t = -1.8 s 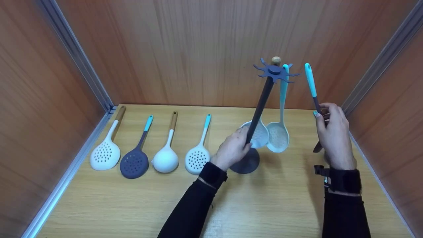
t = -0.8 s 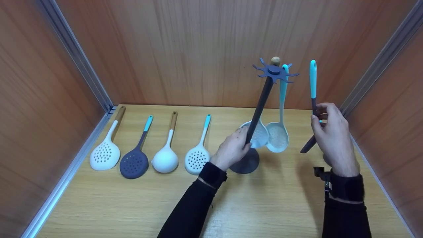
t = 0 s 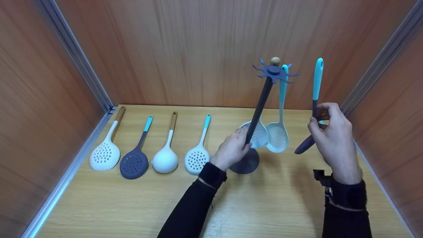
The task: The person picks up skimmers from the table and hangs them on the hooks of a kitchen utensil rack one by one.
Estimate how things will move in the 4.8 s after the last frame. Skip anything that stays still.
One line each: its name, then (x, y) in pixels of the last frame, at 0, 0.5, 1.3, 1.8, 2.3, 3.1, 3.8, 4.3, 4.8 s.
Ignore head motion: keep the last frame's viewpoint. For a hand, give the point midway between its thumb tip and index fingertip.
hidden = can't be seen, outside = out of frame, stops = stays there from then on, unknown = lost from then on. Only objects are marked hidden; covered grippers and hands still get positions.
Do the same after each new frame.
dark skimmer with turquoise handle: (315, 109) (313, 111) (307, 116) (306, 118) (300, 119) (283, 118) stops
right hand: (312, 114) (311, 117) (306, 121) (304, 119) (297, 120) (280, 119) (280, 120) (294, 116) (299, 116)

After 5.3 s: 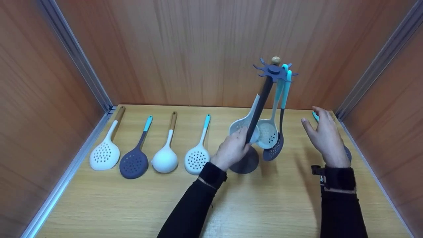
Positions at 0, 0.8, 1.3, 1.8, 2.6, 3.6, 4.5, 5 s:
dark skimmer with turquoise handle: (332, 139) (332, 139) (332, 139) (332, 139) (332, 139) (332, 139) (320, 141) (315, 142)
right hand: (305, 113) (310, 118) (314, 123) (314, 128) (317, 134) (315, 139) (316, 145) (313, 144)

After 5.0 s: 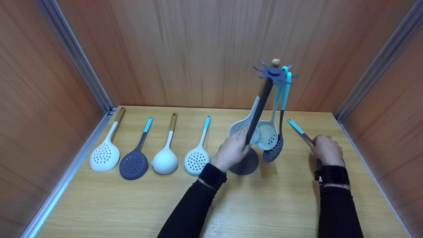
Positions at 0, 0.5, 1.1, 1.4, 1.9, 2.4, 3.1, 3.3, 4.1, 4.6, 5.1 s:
dark skimmer with turquoise handle: (315, 143) (311, 145) (312, 146) (313, 139) (315, 130) (313, 122) (315, 115) (315, 113) (313, 110) (311, 111) (307, 112)
right hand: (312, 146) (310, 148) (312, 150) (312, 142) (313, 131) (311, 128) (314, 123) (314, 122) (314, 122) (313, 123) (308, 127)

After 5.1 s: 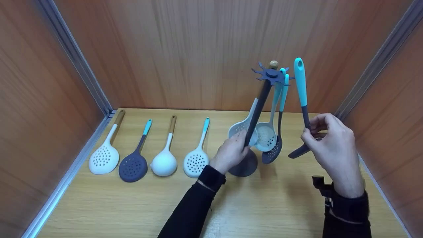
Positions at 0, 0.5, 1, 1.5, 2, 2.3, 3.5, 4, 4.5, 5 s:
dark skimmer with turquoise handle: (305, 114) (303, 120) (301, 127) (298, 129) (294, 129) (291, 128) (289, 129) (282, 128) (281, 128) (288, 114)
right hand: (307, 128) (304, 135) (301, 139) (298, 142) (292, 138) (288, 139) (285, 141) (275, 141) (280, 133) (268, 130)

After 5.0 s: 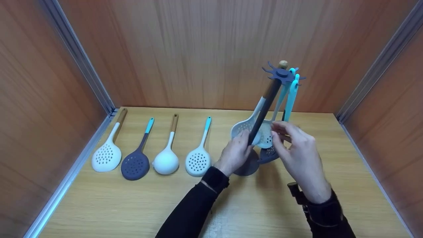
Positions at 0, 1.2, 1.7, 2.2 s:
left hand: (249, 140) (253, 134) (241, 134) (217, 126)
right hand: (269, 129) (258, 118) stops

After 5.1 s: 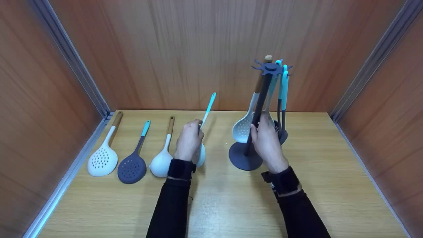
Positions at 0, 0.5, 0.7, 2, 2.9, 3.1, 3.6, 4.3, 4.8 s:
white skimmer with turquoise handle: (200, 131) (202, 121) (203, 118) (209, 107) (221, 104) (223, 103) (225, 104) (227, 107) (231, 109)
left hand: (198, 126) (199, 120) (199, 118) (205, 110) (215, 108) (216, 108) (220, 109) (221, 109) (225, 112)

